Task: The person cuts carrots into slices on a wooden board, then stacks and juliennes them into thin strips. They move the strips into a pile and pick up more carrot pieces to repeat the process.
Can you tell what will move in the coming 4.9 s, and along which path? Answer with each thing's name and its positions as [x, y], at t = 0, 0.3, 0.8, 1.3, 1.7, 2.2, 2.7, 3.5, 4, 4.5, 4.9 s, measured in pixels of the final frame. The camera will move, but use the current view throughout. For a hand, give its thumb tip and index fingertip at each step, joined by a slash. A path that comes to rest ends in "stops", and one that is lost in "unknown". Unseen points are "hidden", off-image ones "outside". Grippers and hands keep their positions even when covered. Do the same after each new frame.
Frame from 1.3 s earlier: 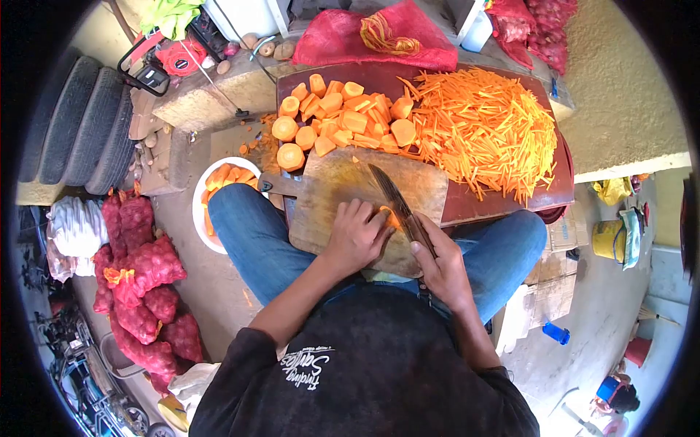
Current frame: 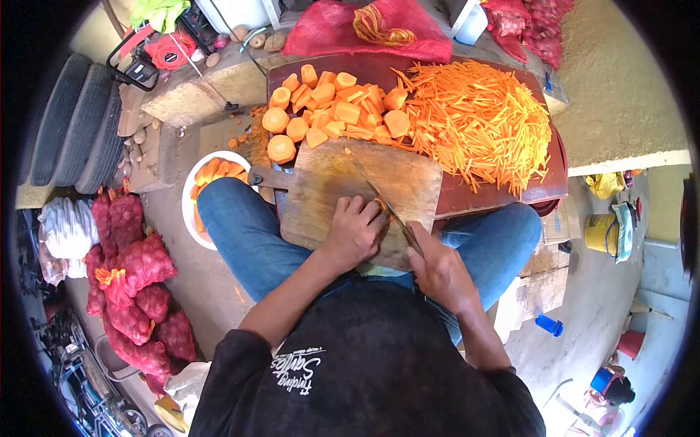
large kitchen knife: [392, 212] [392, 219] [383, 212] [380, 209] [377, 210] [382, 224] [381, 229] [385, 216] [428, 189] [457, 167] [465, 183]
small bunch of carrot slices and strips: [382, 208] [379, 203] [376, 201] [379, 204] [378, 205] [377, 204] [374, 205] [365, 206] hidden hidden hidden
left hand: [379, 233]/[386, 216] [379, 232]/[384, 215] [377, 229]/[382, 217] [375, 229]/[379, 217] [371, 233]/[376, 218] [368, 235]/[371, 221] [365, 234]/[366, 224] [358, 217]/[356, 219] [346, 207]/[343, 206] [399, 173]/[391, 164] [439, 115]/[435, 106]
right hand: [411, 253]/[412, 225] [412, 265]/[416, 237] [399, 249]/[400, 222] [397, 247]/[398, 220] [394, 250]/[393, 222] [397, 265]/[400, 238] [394, 266]/[394, 240] [401, 257]/[400, 229] [443, 218]/[443, 197] [465, 209]/[464, 178] [468, 224]/[467, 196]

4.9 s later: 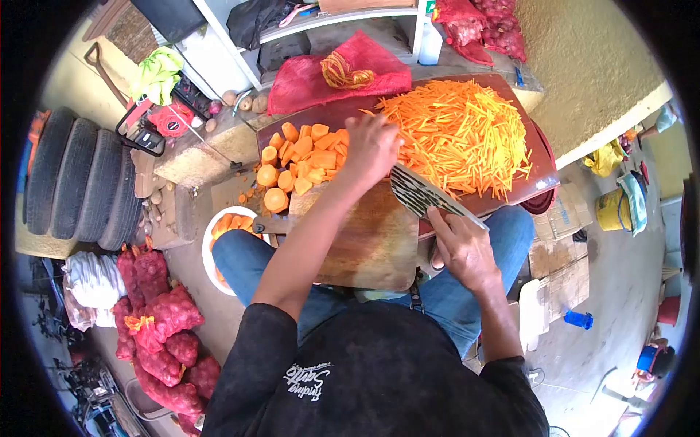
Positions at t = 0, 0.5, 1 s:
large kitchen knife: [431, 199] [383, 237] [384, 239]
left hand: [400, 143]/[395, 136] [324, 167]/[318, 153] [321, 162]/[321, 153]
right hand: [443, 236]/[434, 210] [400, 270]/[399, 238] [401, 272]/[402, 244]

